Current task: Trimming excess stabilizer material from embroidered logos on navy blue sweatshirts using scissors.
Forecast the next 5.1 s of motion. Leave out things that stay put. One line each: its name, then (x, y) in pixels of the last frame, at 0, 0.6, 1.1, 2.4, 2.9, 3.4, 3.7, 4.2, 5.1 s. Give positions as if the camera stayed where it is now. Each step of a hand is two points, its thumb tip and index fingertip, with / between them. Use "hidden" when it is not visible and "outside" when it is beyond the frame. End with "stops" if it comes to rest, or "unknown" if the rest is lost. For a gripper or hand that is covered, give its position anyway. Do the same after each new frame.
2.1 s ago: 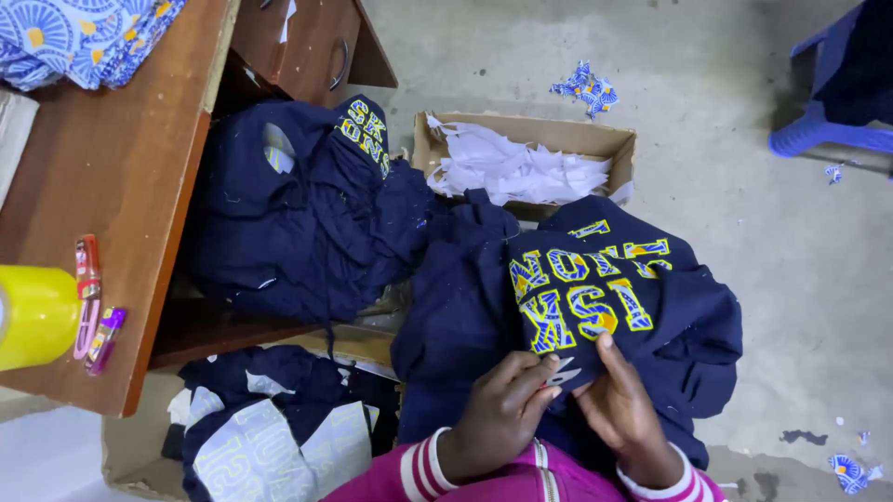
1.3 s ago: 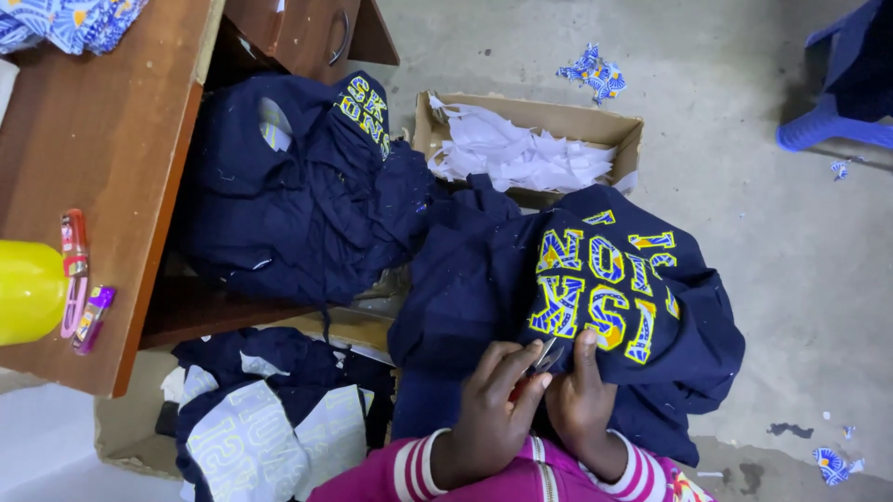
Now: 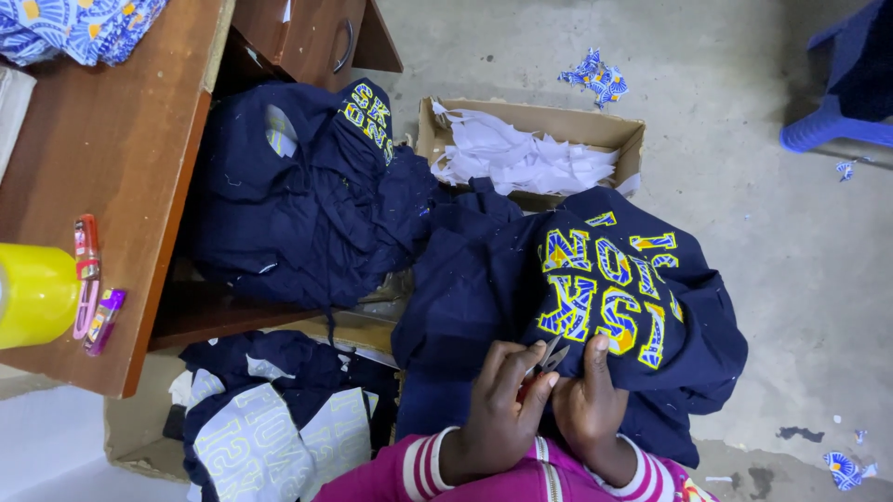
right hand: (588, 348)/(599, 329) (583, 351)/(595, 337) (595, 349)/(600, 334) (591, 356)/(601, 342) (591, 355)/(605, 333) (577, 363)/(601, 345) (582, 359)/(605, 336) (587, 364)/(586, 352) (572, 370)/(590, 363)

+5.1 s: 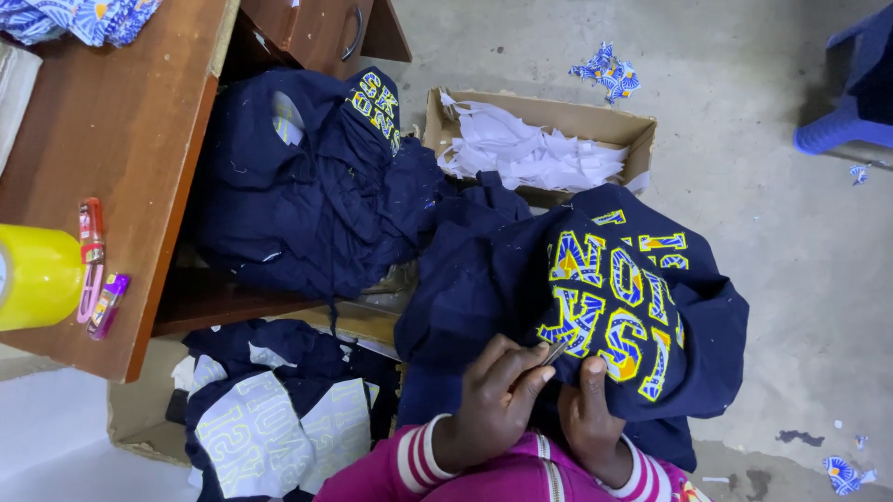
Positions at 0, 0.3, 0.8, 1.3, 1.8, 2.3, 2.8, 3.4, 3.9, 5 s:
right hand: (577, 368)/(596, 361) (584, 365)/(606, 346) (587, 374)/(599, 363) (597, 379)/(596, 364) (591, 376)/(604, 366) (576, 375)/(595, 366) (593, 369)/(617, 340) (590, 372)/(627, 341) (597, 367)/(609, 341) (587, 370)/(619, 341)

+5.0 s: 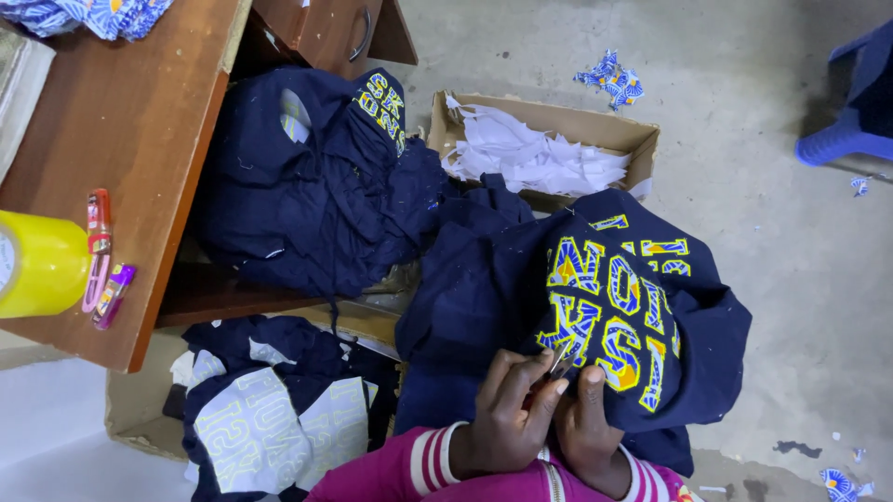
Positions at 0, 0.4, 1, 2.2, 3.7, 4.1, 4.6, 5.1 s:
right hand: (589, 372)/(621, 343) (592, 369)/(623, 341) (590, 369)/(614, 343) (584, 376)/(609, 346) (592, 369)/(607, 345) (572, 375)/(571, 352) stops

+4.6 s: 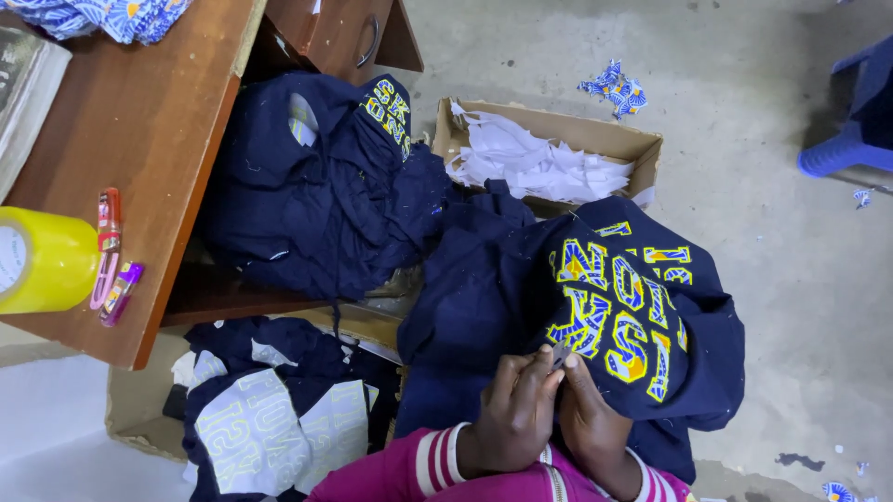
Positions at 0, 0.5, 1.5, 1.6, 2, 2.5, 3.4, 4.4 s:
navy sweatshirt with embroidered letters: (583, 323) (581, 324) (583, 325) (582, 325) (580, 325) (587, 327) (602, 340) (594, 337)
small thread snips with red handle: (558, 356) (556, 359) (536, 365) (537, 363) (524, 347) (566, 364) (565, 380) (555, 406)
left hand: (559, 373)/(549, 348) (560, 373)/(552, 352) (561, 359)/(547, 342) (554, 354)/(551, 340) (540, 341)/(542, 346) (570, 369)/(571, 366) (598, 388)/(601, 385) (577, 404)/(552, 417)
right hand: (571, 382)/(572, 357) (567, 377)/(571, 356) (569, 374)/(567, 355) (572, 377)/(564, 357) (563, 383)/(572, 344) (604, 395)/(594, 365) (617, 322)/(615, 306) (618, 376)/(599, 389)

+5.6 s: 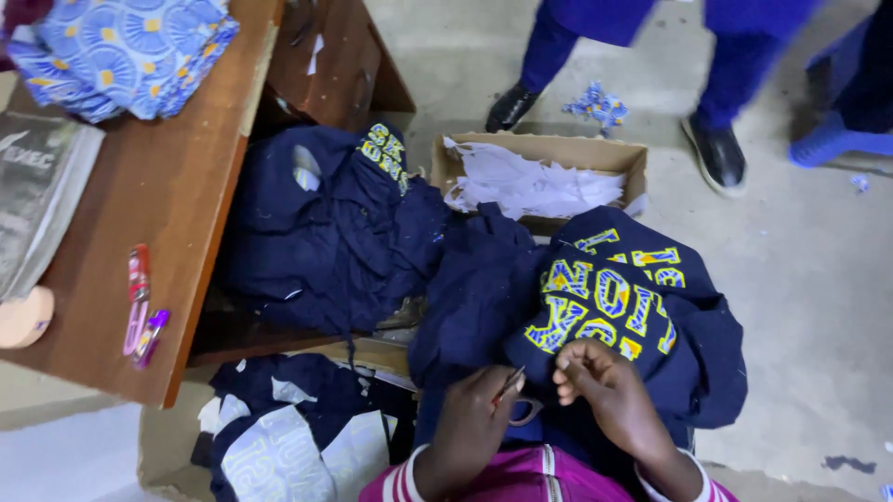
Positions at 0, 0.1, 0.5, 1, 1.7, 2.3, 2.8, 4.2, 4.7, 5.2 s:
small thread snips with red handle: (508, 386) (490, 376) (503, 333) (533, 357) (587, 399) (596, 396) (602, 391) stops
left hand: (515, 384)/(520, 384) (515, 370)/(507, 345) (534, 341)/(521, 355) (584, 405)/(581, 374) (581, 403)/(595, 383) (581, 399)/(603, 381) (588, 389)/(602, 381) stops
right hand: (566, 362)/(559, 368) (571, 359)/(563, 370) (535, 432)/(527, 442) (635, 400)/(637, 374) (625, 385)/(609, 379) (626, 381)/(614, 383) (615, 397)/(608, 384) (615, 393)/(605, 381) (616, 392)/(612, 380) (616, 390)/(611, 377)

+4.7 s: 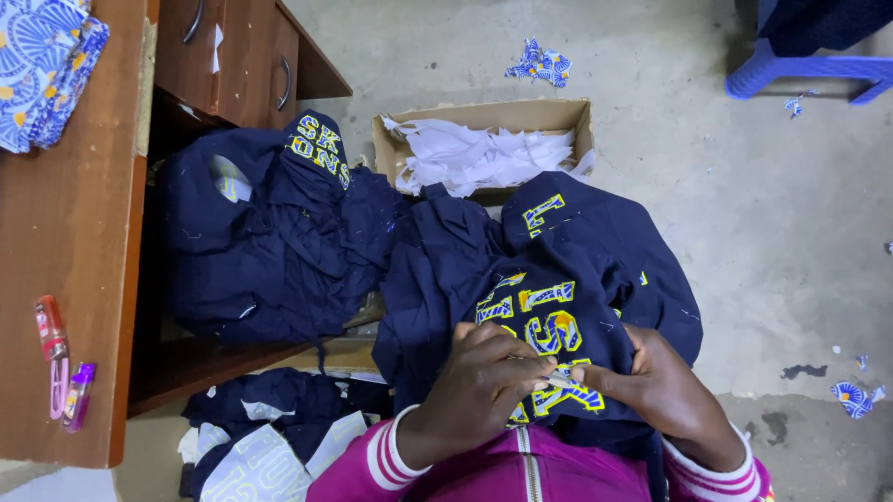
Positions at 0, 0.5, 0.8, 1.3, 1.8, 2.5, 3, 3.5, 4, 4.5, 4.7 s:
right hand: (570, 372)/(566, 358) (569, 370)/(565, 356) (569, 368)/(566, 356) (569, 368)/(560, 352) (565, 371)/(559, 352) (562, 372)/(559, 356) (565, 372)/(560, 358) (566, 371)/(564, 360) (585, 345)/(570, 351) (584, 341)/(572, 337) (584, 340)/(578, 343)

